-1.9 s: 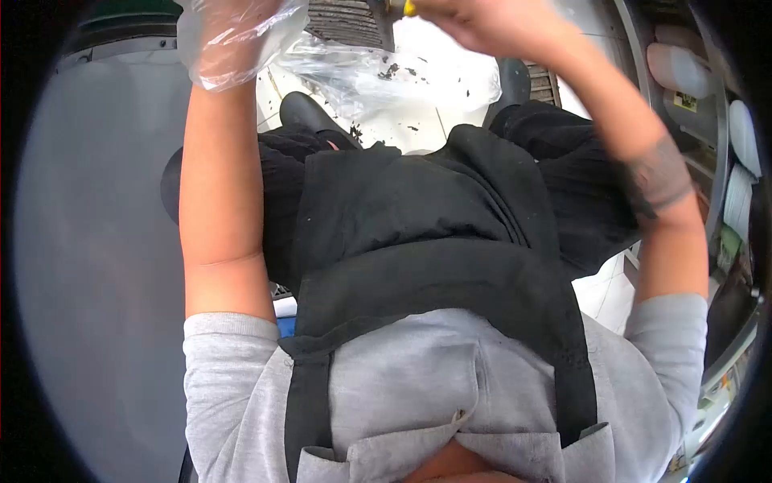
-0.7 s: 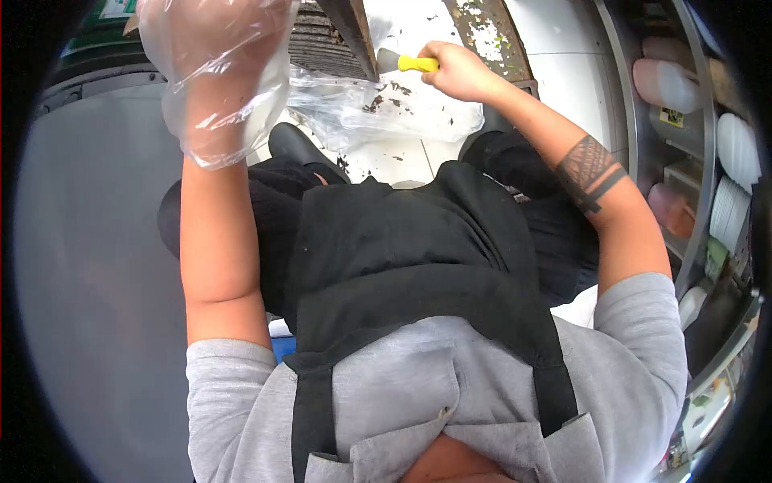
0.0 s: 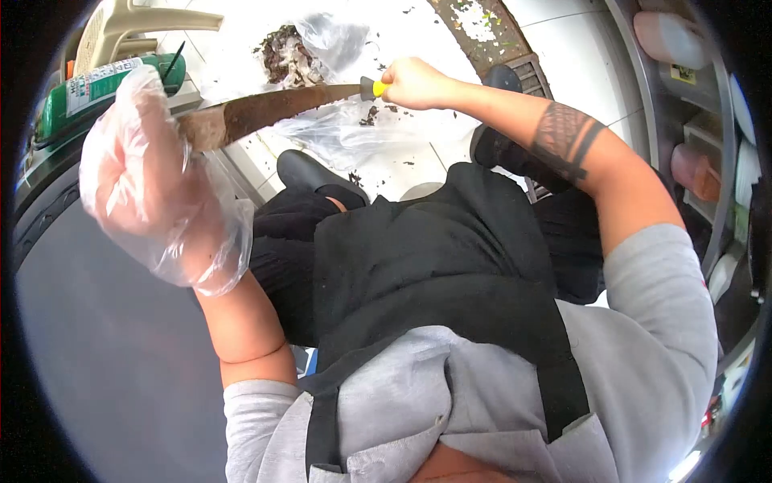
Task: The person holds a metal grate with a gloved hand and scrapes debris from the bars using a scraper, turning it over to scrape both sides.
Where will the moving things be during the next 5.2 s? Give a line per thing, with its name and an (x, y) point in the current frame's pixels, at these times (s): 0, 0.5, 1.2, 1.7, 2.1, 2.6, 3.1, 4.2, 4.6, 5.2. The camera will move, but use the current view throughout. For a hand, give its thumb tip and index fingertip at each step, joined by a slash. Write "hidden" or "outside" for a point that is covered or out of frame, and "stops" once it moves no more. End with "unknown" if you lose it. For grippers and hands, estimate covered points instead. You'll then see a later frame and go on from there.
rusty metal drain grate: (275, 106) (256, 92) (235, 90) (206, 128) (193, 137) (173, 178) (206, 200) (207, 281) (268, 174) (211, 194)
yellow-handled scraper: (378, 88) (373, 89) (367, 86) (358, 84) (346, 85) (411, 79) (464, 101) (509, 109) (466, 98) (304, 251)
left hand: (161, 113)/(150, 79) (143, 108)/(145, 103) (178, 140)/(132, 125) (103, 186)/(97, 169) (102, 179)/(90, 172) (106, 188)/(91, 178) (110, 192)/(85, 196) (139, 420)/(96, 307) (190, 220)/(195, 143) (128, 200)/(115, 167)
right hand: (394, 91)/(396, 99) (380, 96)/(382, 96) (375, 93)/(379, 91) (368, 95)/(371, 97) (358, 96)/(361, 97) (414, 79)/(424, 77) (486, 127)/(480, 90) (539, 125)/(538, 107) (504, 123)/(493, 94) (333, 264)/(298, 212)

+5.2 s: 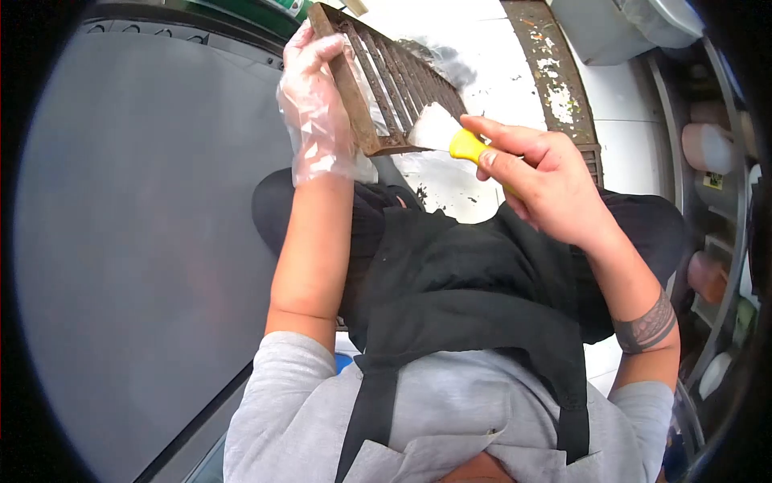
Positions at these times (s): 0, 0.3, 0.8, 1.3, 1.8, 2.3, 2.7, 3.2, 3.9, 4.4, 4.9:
rusty metal drain grate: (388, 87) (413, 77) (429, 61) (439, 56) (441, 55) (443, 107) (433, 75) (432, 71) (476, 82) (492, 89) (492, 90)
yellow-handled scraper: (462, 144) (472, 140) (472, 115) (480, 92) (486, 93) (465, 30) (476, 59) (464, 48) (529, 18) (516, 17) (522, 13)
left hand: (331, 40)/(324, 19) outside outside outside outside outside outside outside outside outside outside
right hand: (489, 152)/(467, 120) (505, 156)/(482, 129) (513, 138)/(495, 116) (512, 113)/(501, 106) (512, 107)/(511, 120) (491, 55)/(482, 65) (507, 73)/(500, 81) (488, 48)/(481, 61) (540, 27)/(537, 45) (519, 26)/(516, 45) (527, 21)/(521, 48)

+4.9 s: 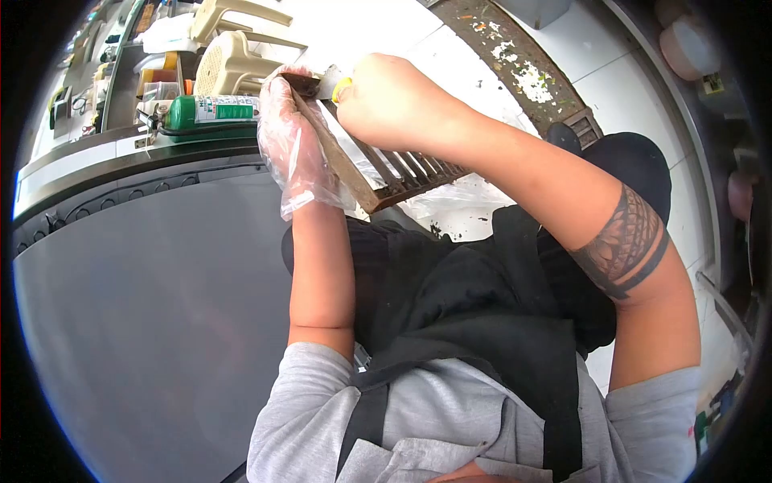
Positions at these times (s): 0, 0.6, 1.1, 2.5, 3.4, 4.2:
rusty metal drain grate: (380, 157) (370, 163) (359, 160) (367, 145) (383, 138) (392, 131)
yellow-handled scraper: (340, 89) (341, 92) (337, 96) (322, 73) (335, 74) (395, 57)
left hand: (281, 83)/(301, 71) (278, 88)/(295, 74) (273, 94)/(288, 80) (268, 92)/(286, 76) (277, 72)/(295, 57) (293, 58)/(305, 71)
right hand: (341, 99)/(368, 115) (352, 110)/(361, 107) (348, 114)/(351, 102) (350, 78)/(343, 75) (359, 75)/(356, 71) (405, 65)/(409, 59)

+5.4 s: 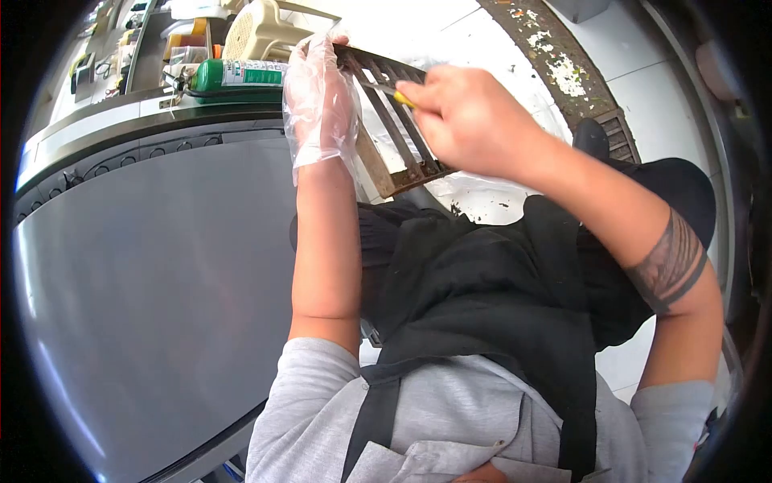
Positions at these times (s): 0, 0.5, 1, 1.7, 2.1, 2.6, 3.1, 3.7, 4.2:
rusty metal drain grate: (396, 126) (400, 131) (411, 139) (417, 123) (427, 121) (414, 114) (418, 104) (415, 111) (412, 111)
yellow-handled scraper: (399, 97) (389, 80) (377, 67) (401, 50) (409, 57) (391, 42) (397, 29) (399, 33) (398, 26)
left hand: (323, 37)/(335, 37) (313, 44)/(335, 38) (315, 47)/(340, 42) (330, 24)/(346, 20) (321, 27)/(338, 18) (334, 13)/(350, 7) (340, 9)/(358, 3) (327, 7)/(346, 1) (325, 9)/(347, 1)
right hand: (426, 110)/(415, 100) (417, 99)/(411, 93) (395, 79)/(395, 80) (414, 59)/(407, 54) (428, 62)/(414, 48) (400, 54)/(398, 62) (414, 32)/(409, 44) (433, 57)/(421, 54) (417, 52)/(421, 45)

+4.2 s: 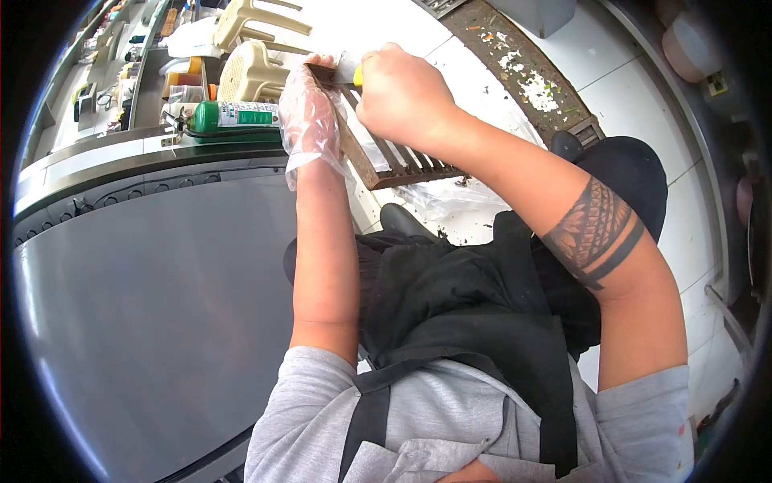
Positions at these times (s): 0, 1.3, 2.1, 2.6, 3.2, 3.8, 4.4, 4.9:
rusty metal drain grate: (380, 147) (379, 144) (375, 145) (386, 150) (391, 141) (396, 145) (375, 158) (334, 174)
yellow-handled scraper: (357, 75) (343, 85) (320, 82) (325, 90) (337, 76) (345, 79) (390, 105) (377, 211)
left hand: (299, 63)/(318, 53) (288, 80)/(307, 69) (280, 88)/(292, 82) (266, 88)/(298, 73) (281, 73)/(307, 69) (288, 74)/(305, 68) (277, 132)/(294, 111) (283, 130)/(292, 115)
right hand: (374, 97)/(379, 89) (358, 93)/(354, 77) (337, 85)/(323, 75) (340, 97)/(330, 79) (337, 86)/(338, 73) (342, 85)/(343, 86) (400, 109)/(392, 103) (394, 223)/(388, 206)

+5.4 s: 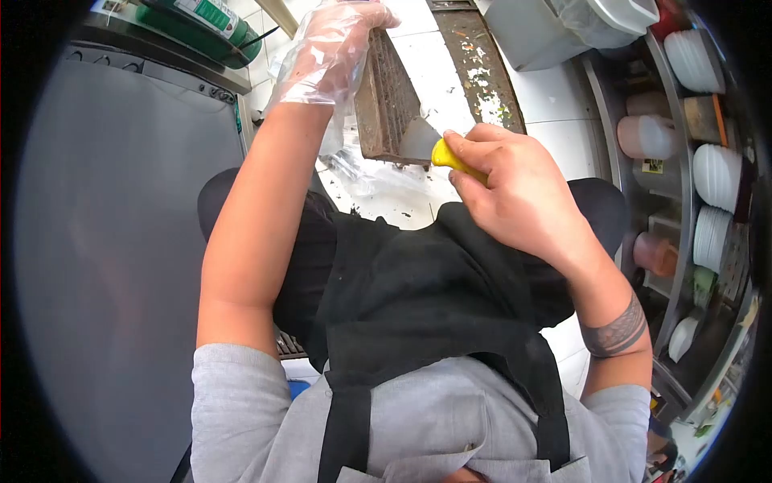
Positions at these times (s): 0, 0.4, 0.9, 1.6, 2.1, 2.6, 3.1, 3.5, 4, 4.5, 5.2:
rusty metal drain grate: (388, 97) (393, 89) (398, 80) (400, 82) (401, 78) (401, 80) (395, 82) (422, 104) (416, 105) (398, 91) (399, 93)
yellow-handled scraper: (442, 152) (442, 146) (424, 134) (433, 138) (425, 124) (427, 108) (423, 96) (409, 47) (428, 43) (427, 50) (429, 42)
left hand: (395, 15)/(397, 14) (383, 21)/(380, 18) (391, 22)/(394, 10) (394, 28)/(385, 1) (390, 17)/(383, 31) (393, 20)/(394, 6) (391, 22)/(391, 2) (410, 23)/(412, 4) outside outside outside
right hand: (465, 170)/(460, 153) (467, 162)/(465, 157) (453, 163)/(447, 134) (461, 165)/(459, 147) (455, 157)/(453, 138) (456, 135)/(452, 132) (456, 120)/(450, 112) (439, 71)/(437, 65) (453, 71)/(447, 68) (437, 64)/(432, 57) (438, 60)/(435, 44)

